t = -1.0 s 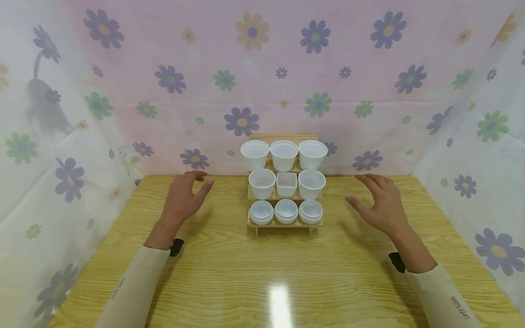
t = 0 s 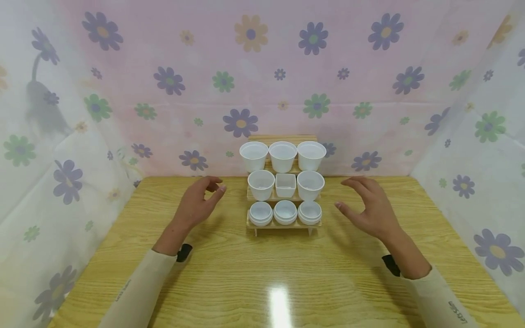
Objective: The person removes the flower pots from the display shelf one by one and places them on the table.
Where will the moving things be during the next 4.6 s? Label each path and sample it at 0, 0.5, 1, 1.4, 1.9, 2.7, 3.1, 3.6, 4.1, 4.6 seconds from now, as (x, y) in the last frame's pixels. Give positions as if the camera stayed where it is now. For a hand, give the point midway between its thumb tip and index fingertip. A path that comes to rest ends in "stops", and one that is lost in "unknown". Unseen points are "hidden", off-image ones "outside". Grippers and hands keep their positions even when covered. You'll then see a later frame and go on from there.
left hand: (218, 184) (227, 189) (234, 195) (239, 199) (242, 202) (245, 209) stops
right hand: (335, 194) (328, 198) (323, 203) (317, 209) (312, 214) (307, 215) (306, 215) (306, 216) stops

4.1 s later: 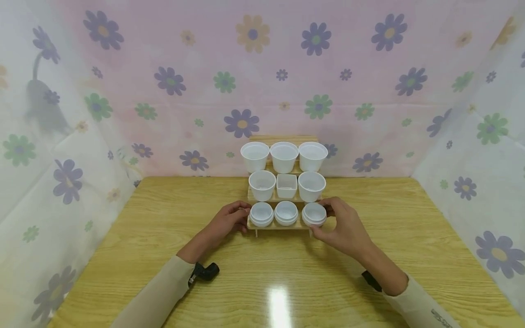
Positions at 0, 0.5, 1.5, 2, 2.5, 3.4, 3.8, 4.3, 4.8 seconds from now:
small round white pot: (314, 214) (315, 214) (307, 221) (299, 226) (292, 232) (282, 242) (276, 243) (268, 245) (264, 246)
right hand: (309, 217) (311, 217) (303, 224) (295, 228) (288, 235) (277, 243) (271, 246) (265, 247) (260, 248)

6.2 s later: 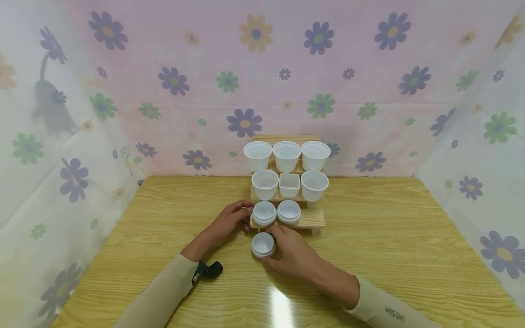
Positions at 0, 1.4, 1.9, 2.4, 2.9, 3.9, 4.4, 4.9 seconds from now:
right hand: (260, 246) (279, 223) (286, 216) stops

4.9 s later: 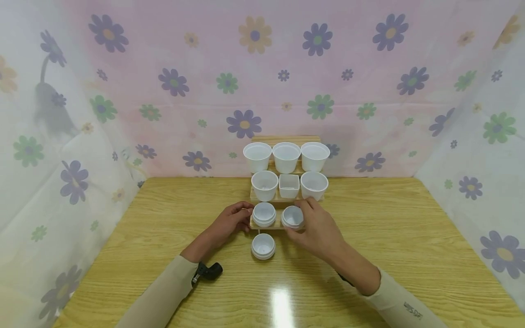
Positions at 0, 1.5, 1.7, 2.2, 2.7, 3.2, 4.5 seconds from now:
small round white pot: (293, 218) (292, 233) (291, 235) (290, 240) (289, 245) (289, 247) (286, 244)
right hand: (285, 217) (285, 235) (285, 238) (283, 242) stops

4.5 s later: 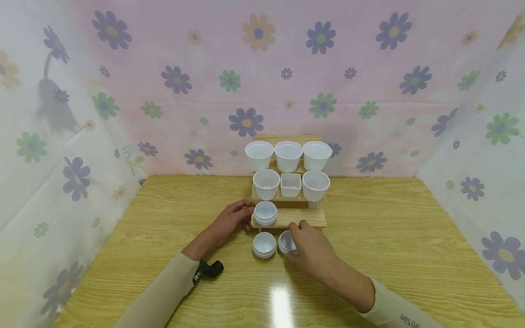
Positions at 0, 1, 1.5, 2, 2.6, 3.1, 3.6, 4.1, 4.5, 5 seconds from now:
right hand: (284, 244) (280, 232) (276, 224) (273, 221) (265, 217) (261, 216) stops

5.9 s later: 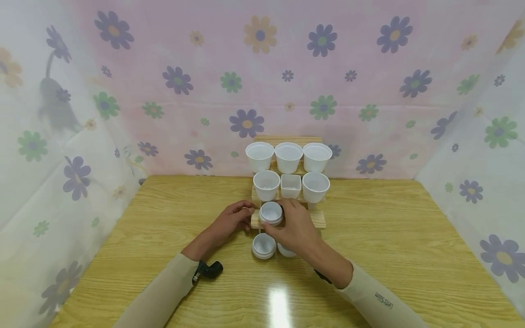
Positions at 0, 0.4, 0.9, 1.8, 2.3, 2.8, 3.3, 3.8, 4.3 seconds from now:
small round white pot: (272, 214) (274, 215) (278, 217) (294, 221) (302, 223) (309, 226) (315, 231) (318, 235) (317, 240)
right hand: (263, 215) (266, 216) (271, 219) (287, 223) (296, 225) (302, 228) (309, 233) (311, 238) (311, 242)

